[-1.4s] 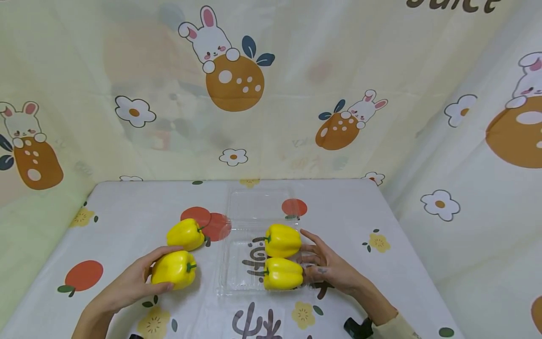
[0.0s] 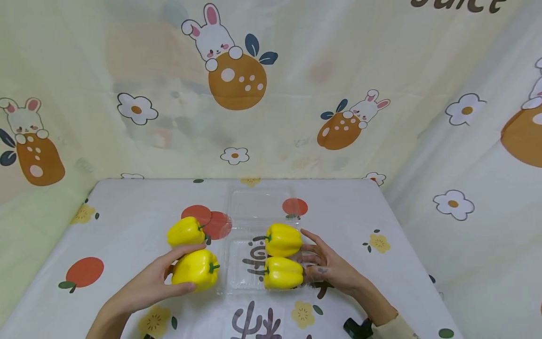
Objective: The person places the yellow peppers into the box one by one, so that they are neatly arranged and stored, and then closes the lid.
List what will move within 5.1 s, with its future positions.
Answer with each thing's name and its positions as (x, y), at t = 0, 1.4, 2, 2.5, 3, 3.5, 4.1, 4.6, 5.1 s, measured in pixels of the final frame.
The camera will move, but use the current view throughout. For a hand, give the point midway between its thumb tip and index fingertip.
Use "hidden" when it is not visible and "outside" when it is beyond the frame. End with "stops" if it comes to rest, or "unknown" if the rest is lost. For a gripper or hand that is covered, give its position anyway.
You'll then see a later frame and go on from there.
yellow bell pepper: (196, 270) (238, 273) (243, 270) stops
left hand: (214, 261) (256, 265) (261, 262) (262, 262) (263, 262) (264, 264) stops

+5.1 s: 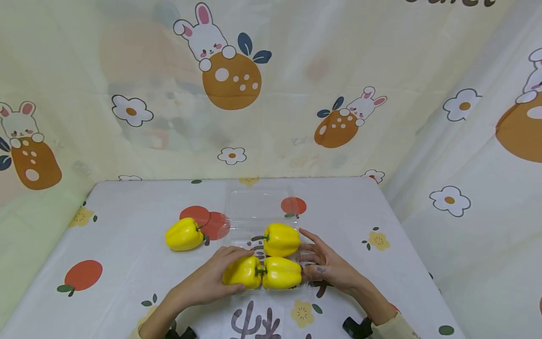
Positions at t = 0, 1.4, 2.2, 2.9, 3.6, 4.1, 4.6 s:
left hand: (262, 267) (257, 258) (242, 245) (224, 230) (208, 222) (201, 222) (201, 223)

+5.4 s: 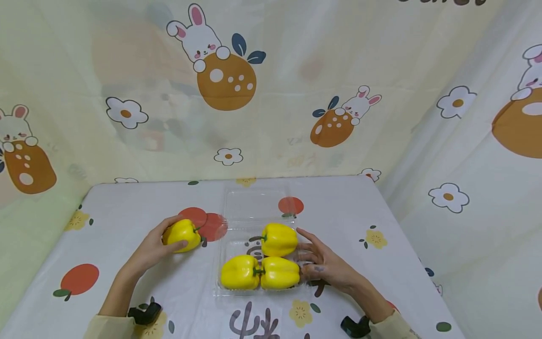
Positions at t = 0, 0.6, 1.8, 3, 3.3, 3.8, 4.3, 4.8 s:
yellow bell pepper: (182, 236) (182, 236) (184, 232) (206, 233) (212, 234) (222, 235) (228, 238) (230, 237)
left hand: (198, 228) (197, 229) (200, 223) (222, 227) (228, 227) (238, 229) (244, 231) (247, 231)

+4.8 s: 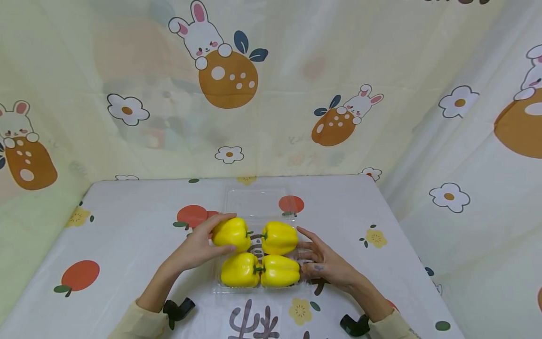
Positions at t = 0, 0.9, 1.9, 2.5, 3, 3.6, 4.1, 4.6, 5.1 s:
left hand: (248, 229) (252, 229) (254, 232) stops

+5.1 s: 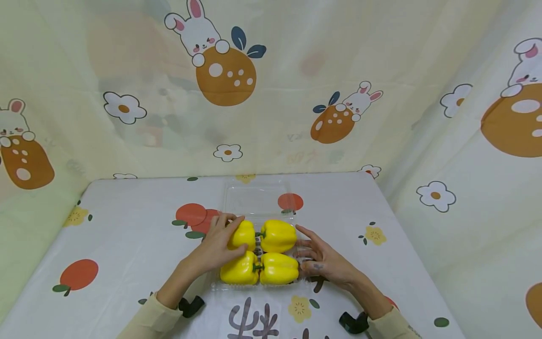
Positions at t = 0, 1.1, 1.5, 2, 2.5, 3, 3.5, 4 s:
left hand: (257, 230) (254, 228) (238, 213) (228, 205) (224, 201) (229, 196) stops

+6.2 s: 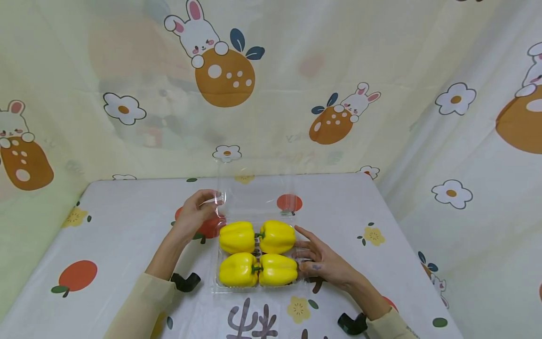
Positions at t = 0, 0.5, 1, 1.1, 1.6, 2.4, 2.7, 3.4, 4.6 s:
clear plastic clamshell box: (257, 234) (258, 234) (258, 238) (257, 242) (258, 250) (259, 254) stops
left hand: (228, 198) (225, 201) (220, 208) (218, 211) (221, 229) (226, 256) (226, 260) (227, 276) (225, 288)

